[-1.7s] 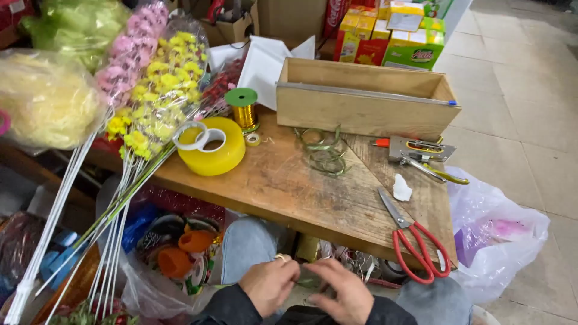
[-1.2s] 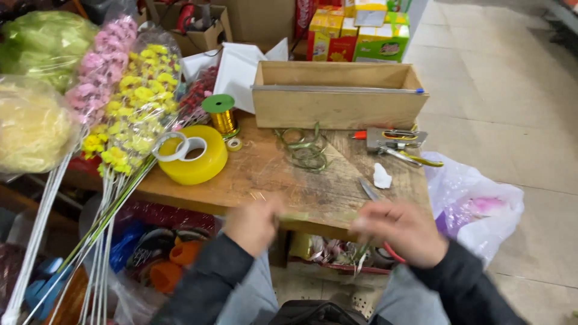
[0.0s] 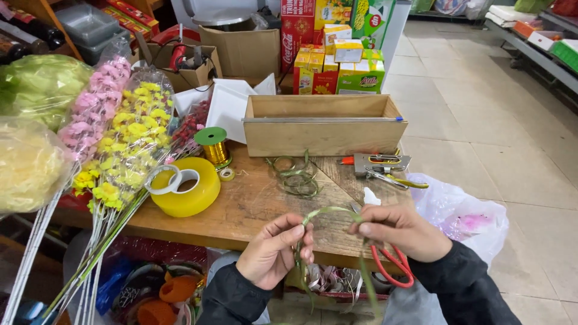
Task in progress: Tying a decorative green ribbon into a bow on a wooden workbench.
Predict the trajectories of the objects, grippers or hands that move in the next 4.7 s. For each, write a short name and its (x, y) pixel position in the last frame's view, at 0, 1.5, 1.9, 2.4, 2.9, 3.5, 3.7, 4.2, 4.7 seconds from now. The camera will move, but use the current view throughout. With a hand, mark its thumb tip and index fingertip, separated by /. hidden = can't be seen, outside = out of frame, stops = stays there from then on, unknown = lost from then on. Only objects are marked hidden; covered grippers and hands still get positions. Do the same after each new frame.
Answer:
green satin ribbon: (325, 210) (326, 223) (332, 229) (332, 231) (334, 229) (333, 237) (333, 238) (338, 241) (344, 243)
left hand: (300, 231)/(302, 225) (327, 237)/(328, 235) (331, 239)/(331, 238) (332, 239)/(331, 238) (333, 240)/(326, 240) (332, 245)/(333, 231) (332, 248)/(333, 232) (337, 247)/(339, 232) (308, 274)/(304, 246)
right hand: (362, 228)/(349, 233) (341, 225)/(333, 224) (332, 228)/(336, 236) (334, 231)/(337, 233) (334, 230)/(337, 233) (341, 238)/(336, 240) (339, 239)/(334, 239) (341, 242)/(330, 241) unknown

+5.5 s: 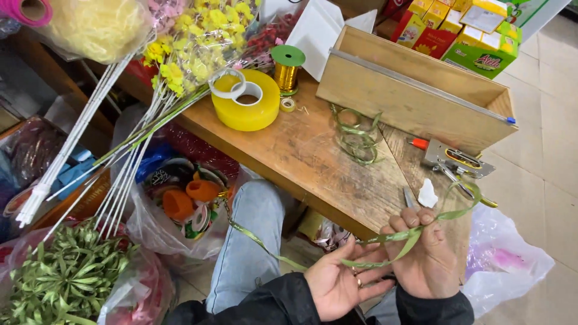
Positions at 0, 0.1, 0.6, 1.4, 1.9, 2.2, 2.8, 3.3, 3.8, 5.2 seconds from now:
green satin ribbon: (415, 233) (411, 239) (380, 262) (367, 251) (370, 251) (399, 256) (447, 247) (390, 235) (390, 236) (420, 238)
left hand: (351, 237)/(373, 247) (346, 231)/(359, 241) (354, 236)/(346, 225) (365, 259)/(371, 235) (363, 259)/(378, 233) (362, 233)/(365, 219) (401, 227)/(410, 227) (377, 240)/(390, 217) (378, 243)/(390, 220) (312, 224)/(320, 220)
right hand: (429, 227)/(428, 225) (423, 235)/(422, 232) (387, 248)/(383, 245) (366, 249)/(358, 243) (366, 245)/(368, 238) (421, 251)/(410, 241) (441, 249)/(445, 241) (382, 236)/(383, 226) (381, 236)/(376, 222) (417, 239)/(425, 235)

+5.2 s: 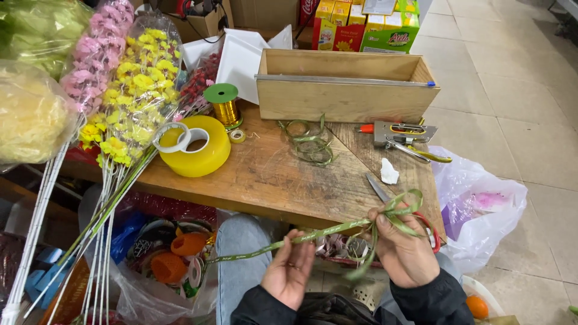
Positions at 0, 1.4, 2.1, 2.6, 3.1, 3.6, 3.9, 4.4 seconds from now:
green satin ribbon: (384, 217) (357, 239) (348, 241) (346, 244) (401, 263) (457, 208) (387, 223) (352, 232)
left hand: (288, 239)/(296, 233) (334, 243)/(335, 225) (338, 251)/(339, 222) (336, 249)/(339, 225) (335, 251)/(349, 247) (357, 233)/(361, 236) (343, 222)/(357, 196) (333, 239)/(340, 205)
right hand: (380, 219)/(385, 213) (353, 239)/(355, 235) (341, 239)/(335, 235) (343, 242)/(340, 233) (419, 246)/(403, 255) (465, 197)/(456, 190) (380, 221)/(388, 213) (342, 232)/(340, 217)

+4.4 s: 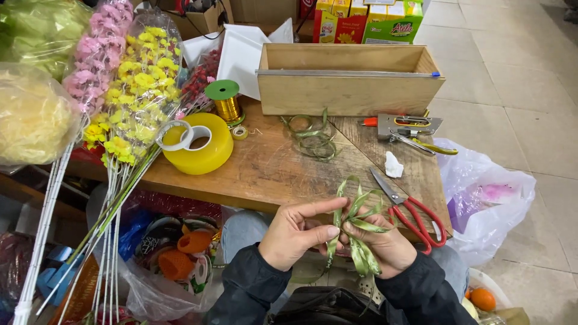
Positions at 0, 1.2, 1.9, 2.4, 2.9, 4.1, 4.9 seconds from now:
green satin ribbon: (356, 226) (375, 206) (369, 220) (386, 226) (371, 233) (349, 234) (433, 225)
left hand: (337, 233)/(343, 200) (333, 250)/(345, 243) (315, 239)/(321, 229) (288, 182)/(287, 177) (304, 218)/(295, 216) (339, 252)/(340, 220) (348, 235)/(357, 225)
right hand: (346, 226)/(344, 212) (372, 207)/(377, 196) (365, 220)/(364, 217) (391, 221)/(395, 218) (363, 230)/(368, 227) (343, 237)/(337, 228) (451, 211)/(442, 207)

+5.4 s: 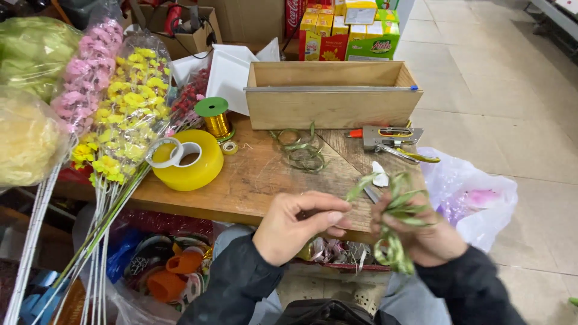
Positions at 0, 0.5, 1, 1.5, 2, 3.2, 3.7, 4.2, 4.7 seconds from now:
green satin ribbon: (390, 218) (347, 231) (347, 232) (346, 232) (362, 214) (377, 235) (351, 238) (341, 241) (340, 242)
left hand: (341, 220)/(349, 208) (323, 240)/(327, 211) (331, 244)/(333, 211) (332, 245)/(338, 215) (323, 262)/(337, 251) (303, 204)/(293, 195) (315, 229)/(313, 220) (321, 246)/(323, 221) (325, 248)/(327, 221)
right hand: (382, 220)/(384, 207) (337, 232)/(336, 228) (337, 230)/(337, 222) (337, 234)/(336, 216) (357, 214)/(360, 204) (368, 234)/(374, 230) (339, 235)/(338, 232) (333, 242)/(329, 238) (332, 242)/(324, 237)

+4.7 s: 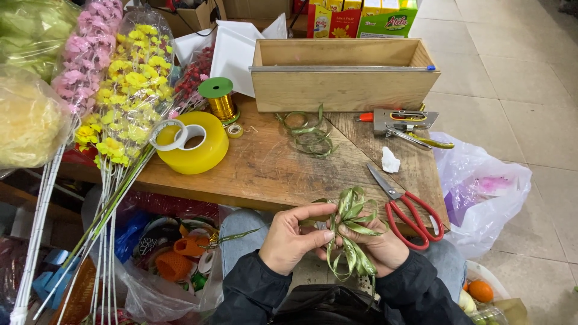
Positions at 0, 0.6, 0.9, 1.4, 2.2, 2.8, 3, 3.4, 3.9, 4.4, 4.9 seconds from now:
green satin ribbon: (348, 229) (347, 228) (380, 241) (423, 219) (363, 215) (357, 218) (356, 217) (353, 220) (354, 219) (379, 201) (370, 221)
left hand: (333, 236)/(335, 208) (327, 234)/(335, 207) (336, 219)/(340, 202) (356, 233)/(369, 218) (334, 226)/(338, 197) (341, 231)/(341, 200) (342, 232)/(342, 201) (334, 234)/(345, 204) (335, 235)/(344, 204) (328, 238)/(347, 230) (272, 203)/(274, 200)
right hand: (339, 229)/(332, 224) (342, 227)/(336, 210) (385, 229)/(382, 220) (451, 197)/(437, 199) (349, 212)/(349, 207) (348, 215)/(343, 204) (347, 214)/(343, 204) (346, 218)/(343, 205) (348, 219)/(346, 207) (375, 199)/(372, 190) (366, 225)/(362, 201)

